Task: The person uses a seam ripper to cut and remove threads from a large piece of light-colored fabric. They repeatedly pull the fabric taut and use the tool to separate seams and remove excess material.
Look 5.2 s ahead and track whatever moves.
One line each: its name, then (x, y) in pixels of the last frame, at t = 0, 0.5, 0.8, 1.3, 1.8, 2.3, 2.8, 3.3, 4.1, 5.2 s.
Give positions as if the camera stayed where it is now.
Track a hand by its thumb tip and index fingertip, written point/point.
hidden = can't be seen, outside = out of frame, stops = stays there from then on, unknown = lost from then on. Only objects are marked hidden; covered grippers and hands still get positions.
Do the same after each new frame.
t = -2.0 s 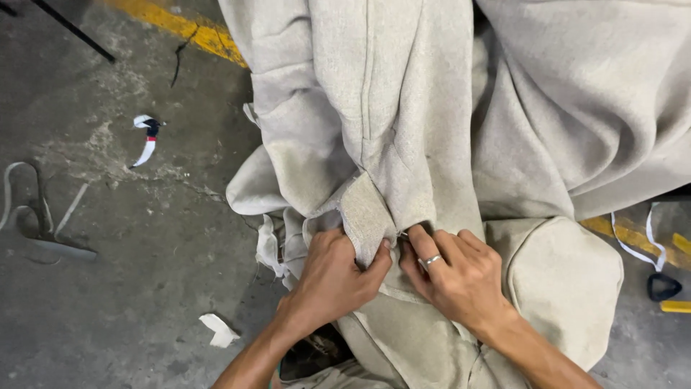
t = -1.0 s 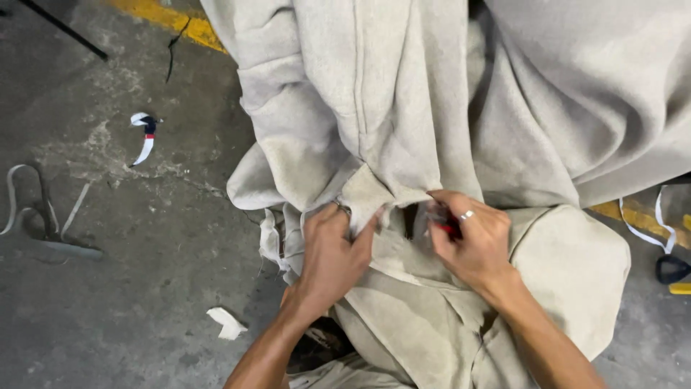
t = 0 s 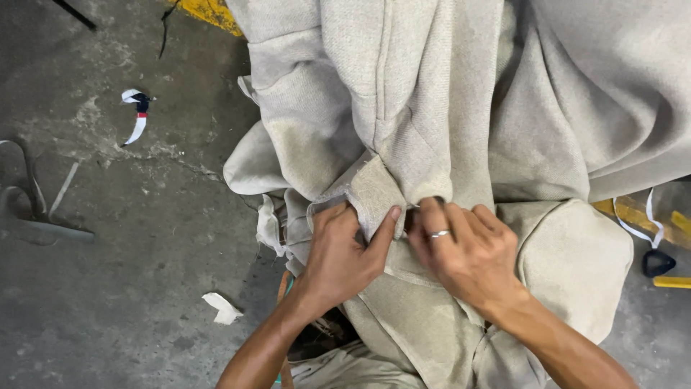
large light grey fabric cover: (448, 140) (461, 137) (463, 141) (451, 142) (455, 144) (456, 146) (459, 145) (464, 144) (448, 143) (456, 139)
red-handled thread snips: (416, 210) (459, 210) (439, 222) (420, 208) (422, 204) (426, 205) (457, 230) (463, 213) (421, 199) (479, 203)
left hand: (397, 211)/(378, 238) (414, 218)/(387, 239) (409, 204)/(376, 235) (415, 205)/(378, 238) (422, 208)/(383, 241) (424, 202)/(390, 233) (409, 190)/(380, 224) (404, 204)/(373, 236) (407, 202)/(370, 234) (377, 200)/(372, 228)
right hand: (421, 216)/(424, 204) (453, 206)/(455, 179) (432, 226)/(441, 212) (424, 214)/(429, 207) (428, 209)/(431, 203) (431, 210)/(436, 204) (428, 218)/(442, 187) (437, 212)/(458, 186) (431, 209)/(434, 196) (468, 187)/(466, 169)

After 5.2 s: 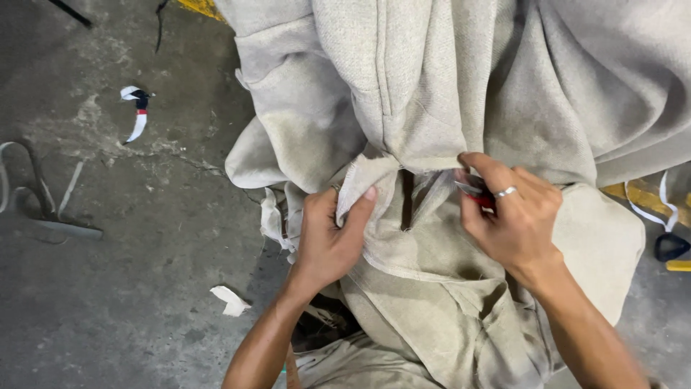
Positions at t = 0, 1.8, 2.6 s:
large light grey fabric cover: (451, 130) (531, 33) (522, 134)
red-handled thread snips: (477, 194) (476, 218) (482, 212)
left hand: (371, 194)/(366, 223) (450, 178)/(425, 170) (461, 201)/(469, 195)
right hand: (466, 178)/(463, 160) (481, 225)/(488, 198) (480, 223)/(488, 212)

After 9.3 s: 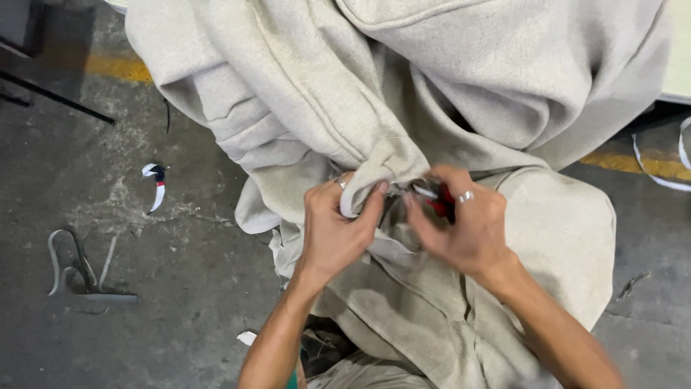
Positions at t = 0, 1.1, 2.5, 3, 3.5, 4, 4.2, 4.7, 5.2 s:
large light grey fabric cover: (416, 140) (402, 145) (417, 176) (403, 165) (394, 156) (384, 157) (371, 159) (366, 163) (367, 166)
red-handled thread snips: (434, 199) (420, 192) (445, 262) (450, 243) (451, 244) (408, 226) (372, 207) (371, 207) (381, 220)
left hand: (382, 188)/(383, 192) (383, 191)/(375, 206) (416, 306)/(404, 273) (329, 229)/(333, 218) (350, 215)/(372, 240) (363, 199)/(376, 217) (359, 207)/(350, 231) (360, 211)/(347, 241) (352, 209)/(341, 237)
right hand: (408, 196)/(426, 177) (415, 194)/(419, 182) (400, 277)/(407, 235) (430, 232)/(428, 228) (427, 226)/(422, 222) (390, 233)/(391, 213) (372, 217)/(383, 208) (375, 210)/(383, 202) (381, 225)/(394, 218)

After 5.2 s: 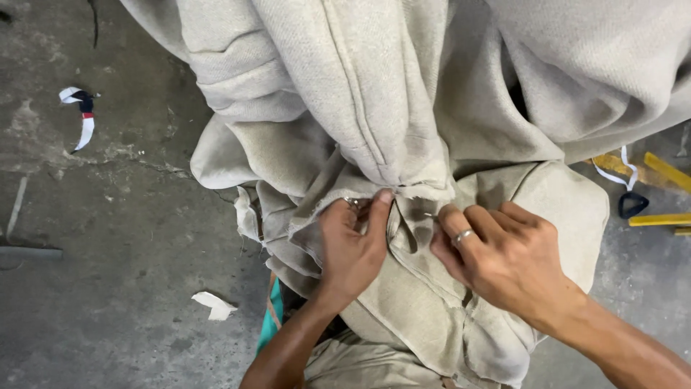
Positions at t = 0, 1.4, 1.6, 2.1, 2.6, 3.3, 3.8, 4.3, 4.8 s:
large light grey fabric cover: (416, 146) (430, 148) (434, 150) (427, 156) (423, 156) (433, 156) (437, 156) (421, 161) (419, 162)
red-handled thread snips: (432, 217) (471, 248) (474, 234) (423, 208) (421, 208) (459, 243) (447, 230) (417, 212) (419, 212)
left hand: (389, 197)/(374, 230) (400, 206)/(398, 230) (398, 211)/(394, 228) (399, 205)/(396, 215) (402, 207)/(397, 216) (410, 197)/(401, 215) (404, 205)/(387, 234) (399, 209)/(383, 235) (396, 213)/(390, 225)
right hand: (431, 223)/(449, 218) (459, 251)/(464, 245) (456, 237)/(463, 224) (420, 217)/(437, 211) (417, 215)/(436, 212) (437, 245)/(438, 232) (436, 232)/(447, 224) (413, 217)/(436, 214) (416, 217)/(439, 220)

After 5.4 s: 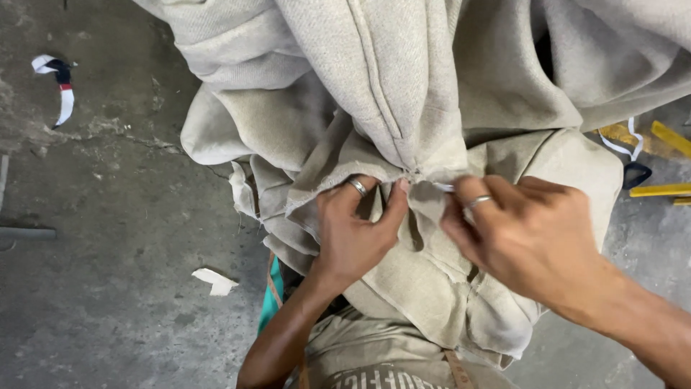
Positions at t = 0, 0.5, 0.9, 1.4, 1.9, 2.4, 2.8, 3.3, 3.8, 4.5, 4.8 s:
large light grey fabric cover: (430, 130) (442, 122) (455, 136) (476, 141) (433, 138) (431, 139) (435, 138) (449, 156) (414, 133) (456, 173) (514, 223)
red-handled thread snips: (446, 188) (477, 187) (507, 253) (504, 242) (433, 191) (435, 192) (488, 197) (534, 262) (595, 326) outside hidden
left hand: (403, 181)/(381, 213) (406, 173)/(399, 204) (414, 191)/(394, 214) (434, 192)/(413, 222) (407, 194)/(389, 207) (408, 192)/(393, 206) (415, 186)/(383, 217) (325, 172)/(323, 188) (341, 290)/(345, 272) (275, 244)/(262, 215) (434, 311)/(429, 303)
right hand: (444, 203)/(469, 197) (447, 184)/(455, 169) (494, 244)/(492, 237) (480, 248)/(490, 225) (432, 204)/(455, 197) (431, 203)/(460, 201) (447, 199)/(468, 166) (512, 264)/(518, 268) (495, 264)/(502, 266) (645, 381)/(646, 384) outside

